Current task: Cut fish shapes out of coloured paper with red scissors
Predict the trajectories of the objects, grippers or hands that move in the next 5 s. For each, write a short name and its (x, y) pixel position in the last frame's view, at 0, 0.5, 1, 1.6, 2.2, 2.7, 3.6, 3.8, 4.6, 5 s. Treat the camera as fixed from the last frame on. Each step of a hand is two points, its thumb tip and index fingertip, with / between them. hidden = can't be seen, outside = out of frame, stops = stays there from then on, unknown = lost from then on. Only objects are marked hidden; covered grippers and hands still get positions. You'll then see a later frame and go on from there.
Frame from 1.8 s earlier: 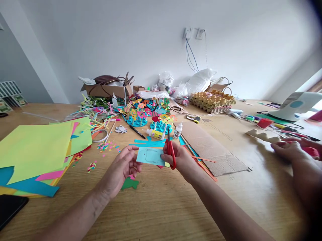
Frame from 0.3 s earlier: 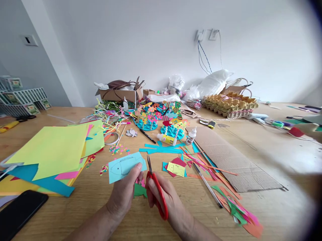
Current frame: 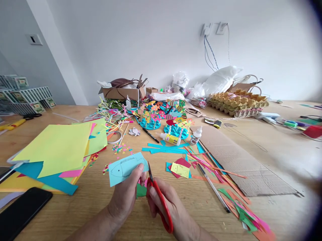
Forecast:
light blue paper with fish drawing: (128, 168) (124, 166) (128, 173) (129, 174) (130, 174) (129, 174) (130, 173) stops
left hand: (142, 163)/(140, 180) (139, 161)/(138, 178) (143, 174)/(143, 174) (142, 176)/(143, 171) (144, 178)/(145, 174) (144, 176)/(146, 172) (144, 171)/(147, 172) (144, 172)/(147, 172) (146, 170)/(149, 173) (146, 169)/(149, 176)
right hand: (148, 183)/(152, 202) (144, 188)/(146, 205) (147, 183)/(146, 202) (146, 184)/(147, 202) (149, 183)/(150, 205) (149, 183)/(149, 202) (149, 183)/(149, 203) (149, 183)/(150, 202) stops

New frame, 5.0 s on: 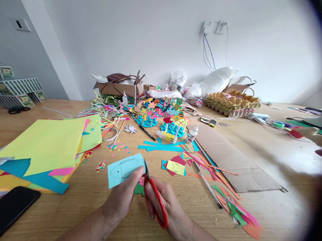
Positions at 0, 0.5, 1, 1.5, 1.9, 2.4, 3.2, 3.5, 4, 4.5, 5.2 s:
light blue paper with fish drawing: (126, 170) (126, 168) (126, 167) (126, 167) (126, 165) (125, 163) (125, 160) stops

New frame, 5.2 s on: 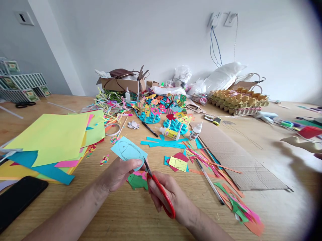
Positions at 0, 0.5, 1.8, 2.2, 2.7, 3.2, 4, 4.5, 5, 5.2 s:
left hand: (144, 162)/(146, 166) (144, 162)/(146, 167) (138, 168)/(139, 172) (136, 169)/(135, 171) (138, 161)/(137, 161) (138, 163)/(136, 162) (136, 164)/(134, 164) (135, 164)/(132, 164) stops
right hand: (147, 177)/(153, 195) (148, 177)/(153, 196) (144, 185)/(157, 200) (143, 188)/(157, 200) (144, 183)/(157, 195) stops

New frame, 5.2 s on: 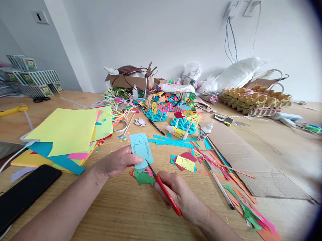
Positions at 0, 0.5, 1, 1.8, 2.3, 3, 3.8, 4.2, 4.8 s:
light blue paper with fish drawing: (141, 150) (142, 150) (141, 150) (146, 154) (147, 156) (148, 160) (148, 162) (148, 162) (145, 159)
left hand: (144, 160)/(139, 162) (145, 159)/(140, 161) (147, 152)/(139, 155) (154, 155)/(145, 165) (156, 156)/(148, 170) (155, 158)/(154, 167) (154, 160)/(155, 165) (155, 160)/(156, 163) (153, 155)/(153, 162)
right hand: (152, 182)/(163, 196) (151, 181)/(164, 194) (150, 181)/(160, 196) (164, 170)/(157, 193) (162, 171)/(153, 187) (161, 173)/(156, 188) (161, 172)/(159, 192) (161, 172)/(160, 191) (159, 171)/(160, 189)

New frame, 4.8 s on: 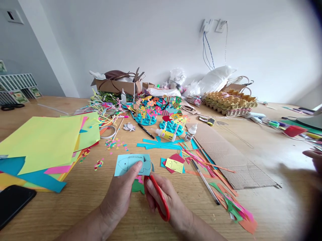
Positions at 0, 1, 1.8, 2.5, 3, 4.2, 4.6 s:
light blue paper with fish drawing: (133, 165) (132, 165) (131, 162) (131, 158) (131, 158) (131, 161) (133, 162)
left hand: (140, 161)/(141, 168) (140, 162)/(138, 172) (138, 161)/(134, 170) (138, 158)/(138, 165) (138, 158)/(135, 166) stops

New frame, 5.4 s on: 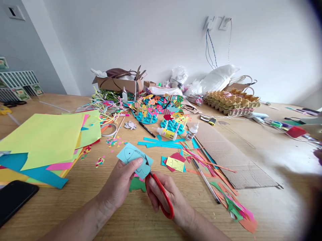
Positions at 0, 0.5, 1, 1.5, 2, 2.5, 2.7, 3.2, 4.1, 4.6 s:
light blue paper with fish drawing: (135, 160) (137, 159) (141, 161) (141, 163) (142, 163) (140, 162) (139, 163) (136, 166) (133, 164) (134, 164)
left hand: (144, 158)/(139, 165) (140, 152)/(141, 158) (145, 160)/(144, 169) (145, 161)/(143, 174) (146, 161)/(144, 174) (145, 162)/(142, 175) (145, 162)/(141, 176) (141, 161)/(140, 170) (140, 158)/(137, 165) (141, 159)/(138, 169)
right hand: (148, 176)/(153, 196) (151, 174)/(154, 195) (153, 173)/(147, 191) (150, 175)/(141, 187) (152, 173)/(142, 187) (152, 173)/(140, 187) (151, 175)/(142, 190) (148, 177)/(146, 193) (147, 178)/(153, 196) (148, 178)/(153, 196)

